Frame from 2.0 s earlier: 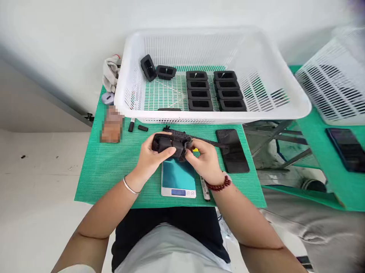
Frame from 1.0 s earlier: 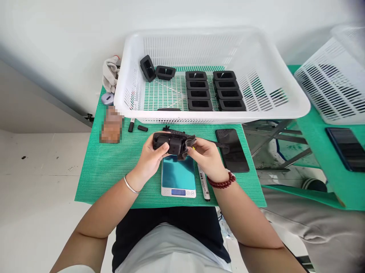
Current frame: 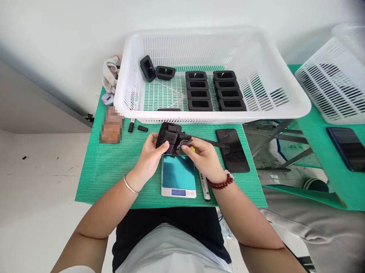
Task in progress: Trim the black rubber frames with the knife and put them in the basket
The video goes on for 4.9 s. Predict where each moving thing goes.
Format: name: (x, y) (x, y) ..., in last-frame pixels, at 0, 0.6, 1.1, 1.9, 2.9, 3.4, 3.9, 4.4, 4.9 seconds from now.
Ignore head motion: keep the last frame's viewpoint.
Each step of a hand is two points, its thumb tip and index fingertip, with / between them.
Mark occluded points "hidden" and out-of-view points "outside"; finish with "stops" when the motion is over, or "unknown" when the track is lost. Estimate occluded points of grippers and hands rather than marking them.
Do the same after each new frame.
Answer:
black rubber frame: (169, 137) (176, 142) (171, 138) (176, 144) (178, 144) (172, 145) (163, 135) (168, 141) (164, 137)
dark gray sandpaper piece: (184, 143) (187, 148) (194, 137) (190, 141) (193, 140) (191, 141) (184, 145) (189, 146) (200, 138)
left hand: (169, 141)/(164, 138) (181, 152)/(175, 141) (171, 146)/(167, 137) (179, 153)/(173, 142) (182, 154)/(175, 139) (173, 146)/(168, 138) (159, 134)/(161, 131) (168, 141)/(164, 132) (159, 136)/(158, 130)
right hand: (181, 145)/(181, 151) (185, 147)/(190, 155) (191, 139)/(187, 143) (187, 143)/(188, 149) (189, 141)/(186, 146) (190, 141)/(188, 147) (183, 147)/(180, 151) (184, 149)/(185, 155) (196, 136)/(192, 139)

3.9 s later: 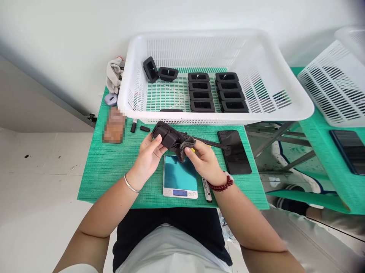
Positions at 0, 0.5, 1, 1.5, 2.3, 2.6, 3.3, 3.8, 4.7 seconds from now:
black rubber frame: (166, 136) (171, 141) (167, 137) (169, 139) (180, 145) (165, 136) (179, 150) (159, 139) (158, 140)
dark gray sandpaper piece: (186, 146) (191, 147) (202, 139) (189, 145) (208, 137) (202, 140) (209, 132) (205, 131) (206, 134)
left hand: (161, 134)/(164, 132) (171, 141)/(167, 132) (162, 136)/(161, 130) (167, 139)/(163, 130) (179, 151)/(174, 135) (156, 132)/(158, 129) (178, 151)/(175, 138) (154, 133)/(157, 129) (153, 132)/(156, 130)
right hand: (185, 147)/(183, 151) (186, 150)/(187, 155) (199, 137)/(195, 140) (185, 147)/(183, 151) (206, 133)/(203, 144) (209, 135)/(197, 144) (208, 132)/(203, 137) (210, 132)/(213, 124) unknown

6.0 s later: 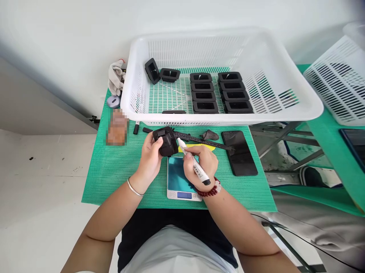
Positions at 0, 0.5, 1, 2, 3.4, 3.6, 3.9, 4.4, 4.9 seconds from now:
black rubber frame: (166, 141) (162, 139) (171, 145) (173, 149) (172, 145) (171, 141) (169, 140) (182, 145) (172, 138)
white marker pen: (193, 162) (203, 164) (204, 166) (208, 164) (214, 163) (210, 156) (200, 154) (211, 157) (223, 162)
left hand: (162, 136)/(163, 134) (165, 139)/(161, 131) (181, 151)/(177, 136) (182, 153)/(177, 141) (175, 147)/(165, 137) (165, 140)/(159, 134) (160, 138)/(159, 134) (177, 154)/(166, 145) (170, 146)/(159, 142)
right hand: (187, 153)/(186, 152) (193, 156)/(193, 152) (195, 159)/(194, 154) (201, 159)/(201, 152) (208, 162)/(211, 151) (198, 158)/(206, 147) (189, 158)/(193, 144) unknown

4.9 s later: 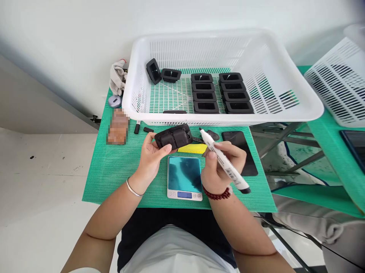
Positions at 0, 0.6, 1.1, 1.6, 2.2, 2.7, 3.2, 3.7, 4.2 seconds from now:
white marker pen: (224, 161) (224, 164) (224, 162) (226, 166) (224, 164) (212, 158) (218, 160) (214, 169) (220, 166)
left hand: (171, 145)/(160, 141) (171, 144)/(160, 137) (171, 146)/(161, 138) (169, 145)/(159, 138) (171, 145)/(161, 137) (169, 143)/(166, 139) (183, 160)/(175, 139) (182, 155)/(170, 138) (180, 153)/(169, 137)
right hand: (207, 152)/(215, 146) (206, 154)/(209, 149) (206, 152)/(210, 149) (206, 155)/(211, 150) (205, 154)/(208, 150) (199, 153)/(204, 140) (205, 157)/(210, 140) (196, 156)/(191, 153) (202, 154)/(197, 149)

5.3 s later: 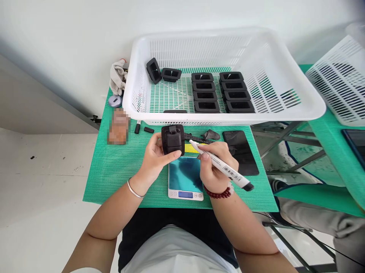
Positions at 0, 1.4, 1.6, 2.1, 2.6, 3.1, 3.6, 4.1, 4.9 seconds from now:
black rubber frame: (173, 140) (202, 182) (210, 192) (183, 78) (173, 103) (172, 106) (175, 106) stops
black rubber frame: (171, 74) (171, 74) (171, 74) (171, 74) (171, 74) (171, 74) (171, 74) (168, 73) (170, 66)
white marker pen: (221, 165) (203, 175) stops
left hand: (182, 153)/(170, 138) (202, 201)/(198, 160) (206, 212)/(211, 175) (167, 91)/(174, 52) (157, 107)/(163, 107) (156, 107)/(159, 107) (163, 86)/(161, 83) (165, 83)/(165, 77) (158, 87)/(165, 69)
right hand: (201, 153)/(196, 149) (215, 191)/(208, 166) (226, 195)/(206, 166) (188, 90)/(181, 70) (177, 110)/(172, 99) (178, 112)/(174, 97) (172, 85)/(171, 79) (172, 81)/(172, 76) (182, 64)/(177, 65)

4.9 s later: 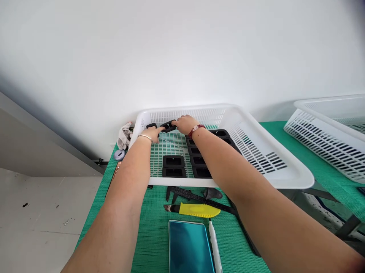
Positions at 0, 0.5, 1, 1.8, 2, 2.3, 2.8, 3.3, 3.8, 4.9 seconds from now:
black rubber frame: (168, 127) (173, 118) (179, 135) (193, 247) (193, 247) (193, 247) (193, 247) (193, 247) (181, 234) (148, 202)
left hand: (159, 142)/(164, 129) (159, 134)/(167, 121) (168, 155)/(169, 142) (164, 213)/(163, 208) (161, 195)/(150, 208) (160, 195)/(150, 206) (166, 204)/(160, 211) outside/(187, 228) (176, 243)/(175, 209) (153, 196)/(146, 193)
right hand: (178, 126)/(173, 126) (188, 120)/(178, 117) (202, 146)/(191, 140) (221, 211)/(217, 200) (213, 198)/(206, 196) (209, 194)/(202, 191) (206, 194)/(199, 192) (198, 214)/(193, 206) (201, 212)/(193, 201) (196, 217)/(195, 208)

